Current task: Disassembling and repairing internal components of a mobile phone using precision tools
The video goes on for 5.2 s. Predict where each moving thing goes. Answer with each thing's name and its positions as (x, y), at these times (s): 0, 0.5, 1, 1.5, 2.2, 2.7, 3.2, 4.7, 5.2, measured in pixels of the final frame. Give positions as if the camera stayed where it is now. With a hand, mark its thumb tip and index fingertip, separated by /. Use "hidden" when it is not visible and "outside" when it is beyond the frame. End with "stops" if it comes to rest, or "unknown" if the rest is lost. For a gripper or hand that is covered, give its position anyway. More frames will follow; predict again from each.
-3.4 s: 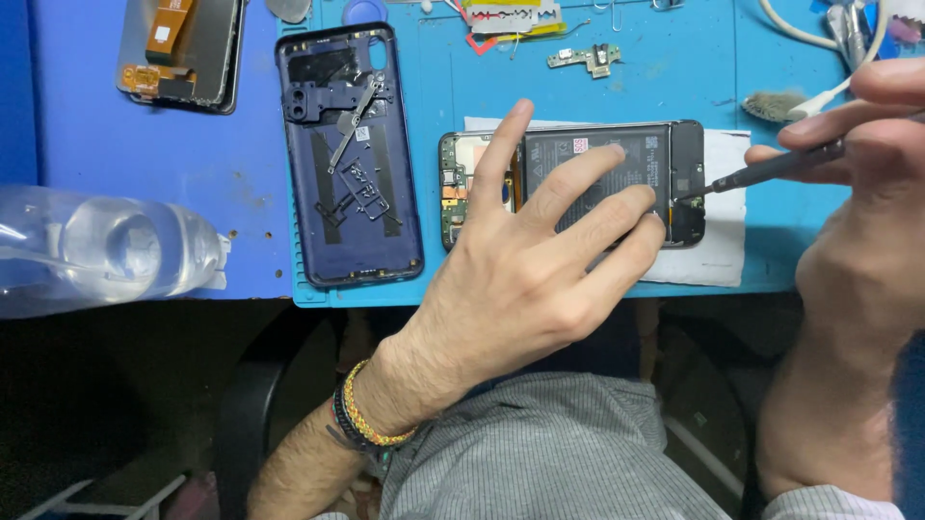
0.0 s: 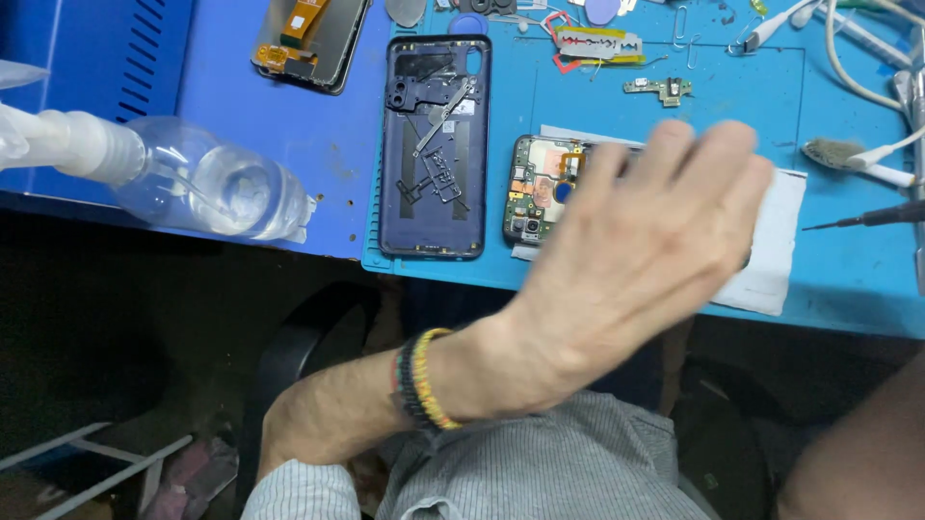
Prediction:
dark precision screwdriver: hidden (888, 190) (886, 189) (896, 186) (897, 192) (886, 199) (904, 187) hidden outside
left hand: (720, 176)/(714, 209) (448, 148)/(442, 149) (658, 203)/(657, 165) (747, 288)/(757, 166) (898, 265)/(872, 166) (859, 231)/(892, 166) (764, 189)/(777, 190) (667, 146)/(698, 158) (464, 160)/(446, 131)

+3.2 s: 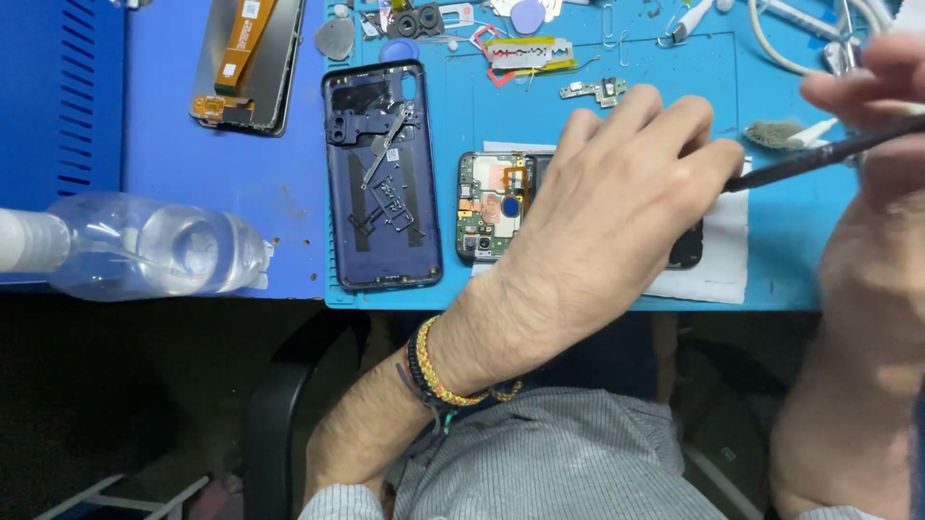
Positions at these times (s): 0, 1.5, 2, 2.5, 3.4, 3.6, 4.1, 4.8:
dark precision screwdriver: (824, 157) hidden (885, 112) (772, 150) hidden hidden hidden hidden
opened phone body with battery: (549, 208) (549, 208) (549, 208) (549, 208) (584, 210) stops
left hand: (690, 175)/(701, 175) (583, 147)/(612, 157) (398, 182)/(371, 157) (672, 282)/(647, 138) (701, 270)/(678, 140) (702, 268)/(677, 139) (703, 264)/(669, 155) (695, 266)/(680, 148)

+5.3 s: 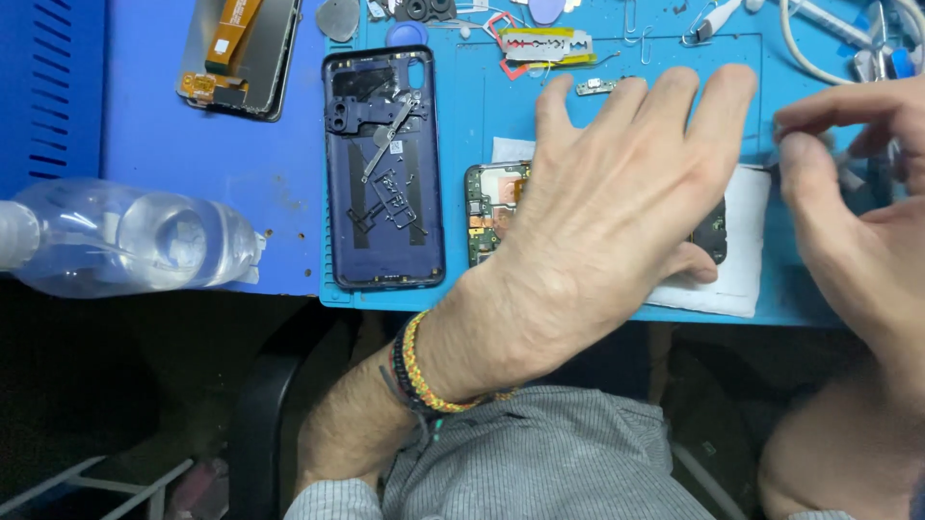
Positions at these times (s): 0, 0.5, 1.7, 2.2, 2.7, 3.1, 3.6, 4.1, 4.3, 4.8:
flat metal pry tool: (904, 182) (904, 182) (902, 253) (814, 146) (772, 126) (744, 126) (747, 108) (565, 115) (560, 114) hidden
black loudspeaker module: (713, 228) (713, 228) (713, 228) (713, 228) (713, 228) (713, 228) (713, 228) (655, 259) (654, 257) (700, 228)
opened phone body with battery: (596, 220) (604, 204) (574, 208) stops
left hand: (692, 272)/(714, 116) (641, 299)/(659, 150) (634, 301)/(625, 161) (638, 295)/(625, 156) (642, 298)/(620, 163) (643, 298)/(619, 167) (641, 298)/(616, 171) (639, 299)/(614, 203) (641, 303)/(621, 191) (636, 304)/(630, 158)
right hand: (805, 139)/(793, 125) outside outside/(859, 227) (784, 141)/(802, 154) (730, 152)/(773, 129) (715, 153)/(746, 136) (706, 147)/(737, 133) (676, 162)/(669, 148) (680, 167)/(674, 148) (923, 201)/(908, 216)

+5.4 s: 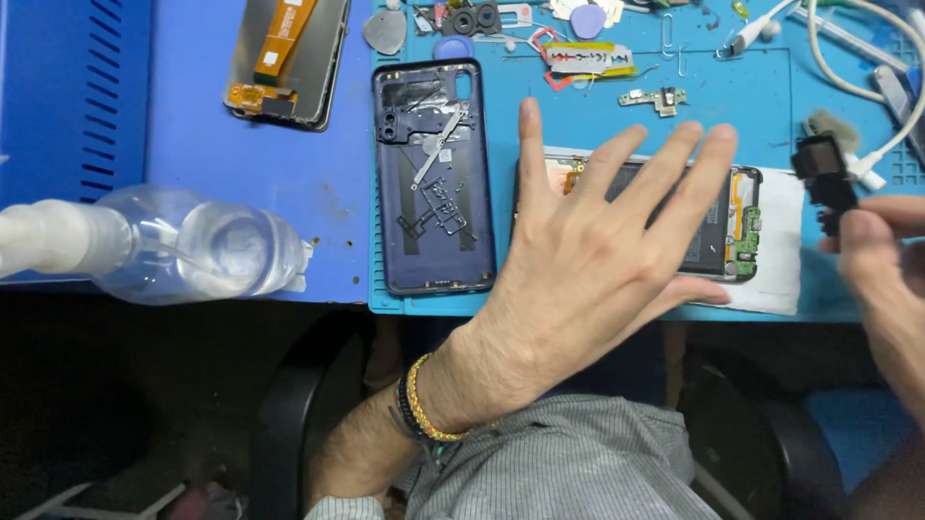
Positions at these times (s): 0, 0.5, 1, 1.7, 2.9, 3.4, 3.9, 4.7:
flat metal pry tool: hidden (805, 172) (853, 248) (909, 338) (823, 392) (822, 389) (831, 386) (830, 331)
black loudspeaker module: (825, 179) (686, 187) (422, 73) (411, 89) stops
opened phone body with battery: (636, 220) (657, 213) (657, 213) (636, 209) (634, 216) stops
left hand: (730, 299)/(725, 138) (624, 143)/(662, 129) (397, 111)/(379, 77) (734, 299)/(741, 160) (737, 308)/(734, 168) (733, 307)/(733, 170) (740, 306)/(733, 171) (733, 308)/(730, 172)
right hand: (855, 221)/(839, 225) (733, 173)/(711, 164) outside/(875, 197) (841, 288)/(850, 270) (745, 349)/(791, 346) (755, 364)/(789, 344) (776, 388)/(773, 293) (797, 340)/(811, 320)

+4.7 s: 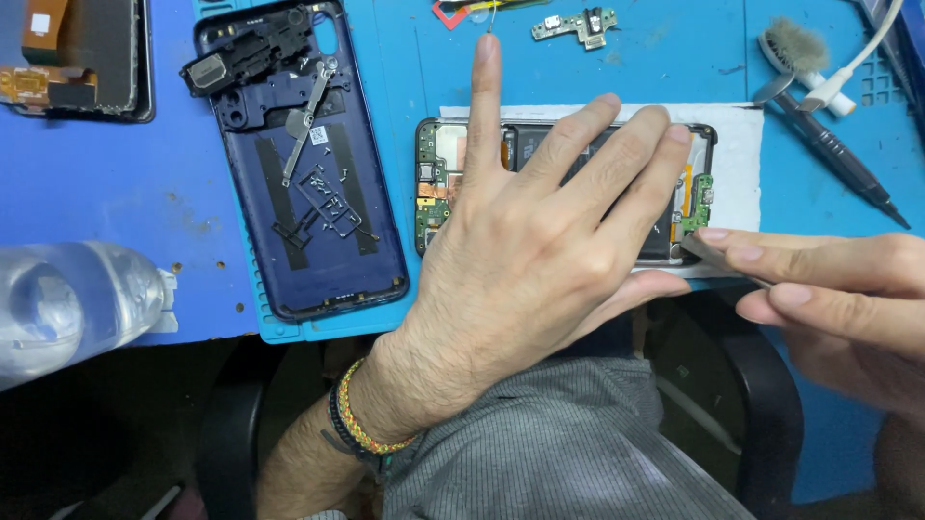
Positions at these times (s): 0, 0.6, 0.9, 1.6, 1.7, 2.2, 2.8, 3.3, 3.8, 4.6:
flat metal pry tool: (795, 300) (788, 352) (779, 373) (833, 302) (887, 286) (905, 216) (802, 180) (798, 174) stops
left hand: (687, 287)/(673, 128) (684, 288)/(673, 129) (689, 290)/(676, 130) (696, 240)/(694, 174) (705, 208)/(690, 218) (683, 222)/(667, 241) (673, 215)/(649, 251) (668, 223)/(650, 247) (670, 224)/(655, 247) (673, 236)/(667, 237)
right hand: (759, 309)/(774, 290) (737, 361)/(735, 267) (707, 325)/(741, 322) (817, 332)/(863, 309) (855, 281)/(873, 258) outside/(851, 225) (795, 206)/(817, 183) (751, 237)/(744, 197) (710, 287)/(720, 190) (736, 296)/(711, 192)

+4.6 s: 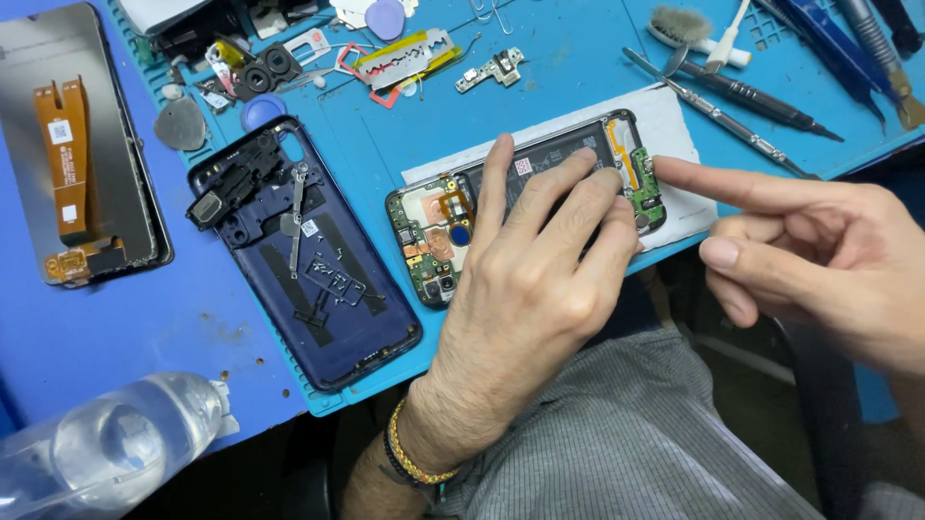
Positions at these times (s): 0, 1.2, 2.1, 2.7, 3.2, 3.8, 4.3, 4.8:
flat metal pry tool: (727, 123) (727, 123) (736, 129) (863, 162) (885, 151) (896, 165) (869, 182) (858, 153)
opened phone body with battery: (526, 207) (544, 205) (543, 211) (538, 214) (665, 194) (680, 185) (668, 190) (535, 165)
left hand: (626, 215)/(623, 217) (643, 245)/(660, 139) (634, 248)/(654, 146) (624, 239)/(659, 177) (799, 243)/(785, 122) (808, 234)/(790, 109) (813, 236)/(784, 124) (644, 184)/(650, 123)
right hand: (706, 246)/(657, 162) (702, 257)/(655, 155) (757, 142)/(776, 139) (827, 169)/(843, 133) (899, 143)/(894, 110) (891, 167)/(911, 133) (859, 164)/(840, 182) (919, 144)/(810, 162)

